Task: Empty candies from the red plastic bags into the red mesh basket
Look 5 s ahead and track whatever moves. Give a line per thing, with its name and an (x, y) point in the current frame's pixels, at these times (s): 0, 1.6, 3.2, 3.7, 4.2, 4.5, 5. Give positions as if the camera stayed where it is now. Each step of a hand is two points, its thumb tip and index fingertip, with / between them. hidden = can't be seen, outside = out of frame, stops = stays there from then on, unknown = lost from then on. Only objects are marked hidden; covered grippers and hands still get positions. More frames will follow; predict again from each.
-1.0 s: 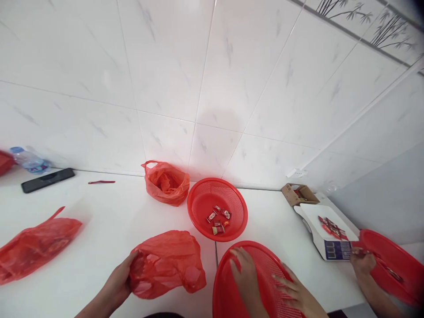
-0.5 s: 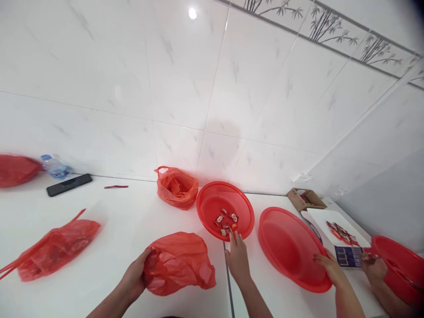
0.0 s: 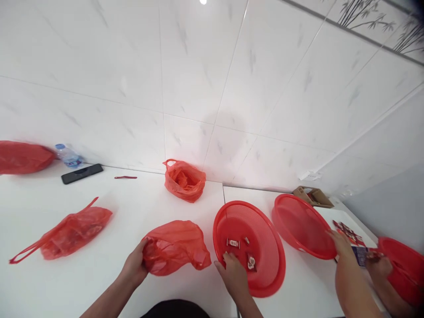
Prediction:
red plastic bag: (175, 247) (194, 240) (187, 239) (182, 238) (183, 231) (185, 238) (181, 238)
red mesh basket: (249, 247) (254, 263) stops
handful of wrapped candies: (241, 252) (196, 248) (174, 233) stops
left hand: (152, 240)/(152, 240) (182, 248)/(183, 237) (172, 263)/(175, 246) (168, 260)/(170, 244) (157, 233)/(151, 216) (151, 218)/(147, 203) (161, 229)/(163, 216)
right hand: (217, 261)/(219, 261) (255, 226)/(248, 226) (206, 247)/(207, 250) (208, 232)/(211, 220) (217, 226)/(221, 235) (219, 223)/(217, 226) (241, 233)/(241, 229)

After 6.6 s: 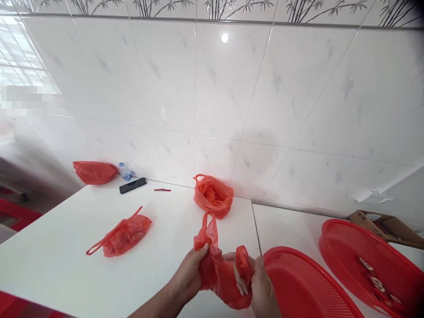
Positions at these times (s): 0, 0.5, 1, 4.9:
red plastic bag: (222, 275) (216, 295) (213, 280) (139, 235)
red mesh basket: (306, 293) (306, 293) (306, 293) (278, 237)
left hand: (210, 242)/(214, 253) (222, 269)/(222, 269) (210, 241)/(218, 249) unknown
right hand: (256, 254)/(229, 259) (220, 250)/(220, 267) (227, 256)/(214, 249) (281, 261)/(274, 263)

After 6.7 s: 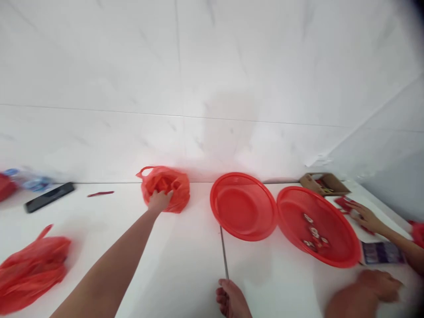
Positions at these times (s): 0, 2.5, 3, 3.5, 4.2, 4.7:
red plastic bag: hidden hidden (188, 287) (193, 277) (174, 294) (159, 302)
right hand: (220, 276)/(222, 282) (178, 207)/(182, 199) (200, 287)/(197, 280) (211, 264)/(204, 268) (189, 288)/(194, 290) (187, 299)/(189, 282)

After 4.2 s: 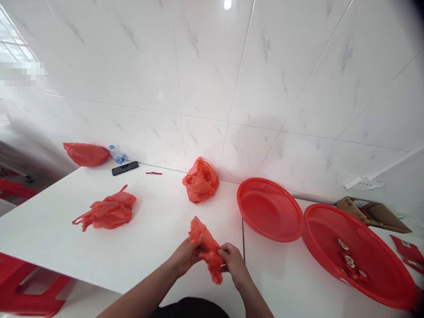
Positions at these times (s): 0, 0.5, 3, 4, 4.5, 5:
red mesh basket: (359, 256) (359, 256) hidden hidden (258, 237) (293, 265)
red plastic bag: (207, 248) (198, 246) (206, 258) (193, 238) (187, 229) (212, 228)
left hand: (206, 236)/(208, 241) (196, 228)/(197, 235) (182, 248)/(184, 250) unknown

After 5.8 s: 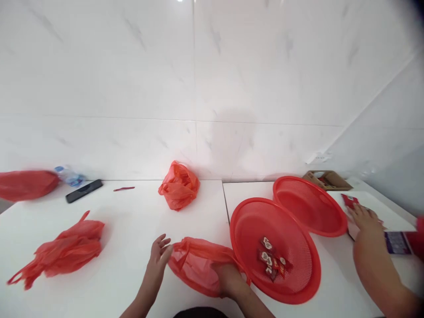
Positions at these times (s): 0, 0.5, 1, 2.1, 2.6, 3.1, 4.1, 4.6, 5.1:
red plastic bag: (204, 265) (199, 267) (196, 248) (201, 243) (205, 251) stops
handful of wrapped candies: (268, 258) (268, 258) (267, 255) (254, 247) (256, 247) (258, 248) (203, 250) stops
left hand: (174, 247)/(168, 236) (173, 255)/(177, 238) (174, 239)/(171, 237) (178, 237)/(177, 234) (187, 240)/(182, 223) (184, 243)/(179, 224) (190, 250)/(187, 226) (187, 251)/(184, 228) (186, 251)/(183, 228)
right hand: (221, 295)/(212, 277) (217, 275)/(210, 267) (277, 281)/(269, 240) (264, 250)/(261, 248) unknown

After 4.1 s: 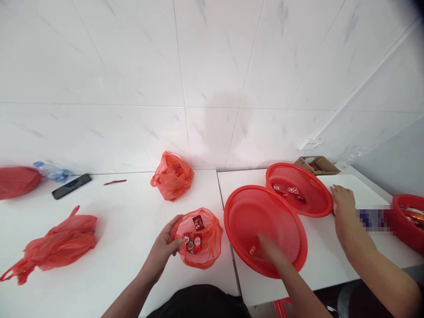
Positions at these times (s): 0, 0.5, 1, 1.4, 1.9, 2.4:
red plastic bag: (198, 238) (198, 237) (197, 238) (196, 238) (193, 234) (191, 230)
left hand: (184, 238)/(181, 216) (181, 239)/(178, 217) (179, 239)/(177, 218) (179, 239)/(176, 218) (172, 225)/(166, 211) (157, 225)/(158, 225)

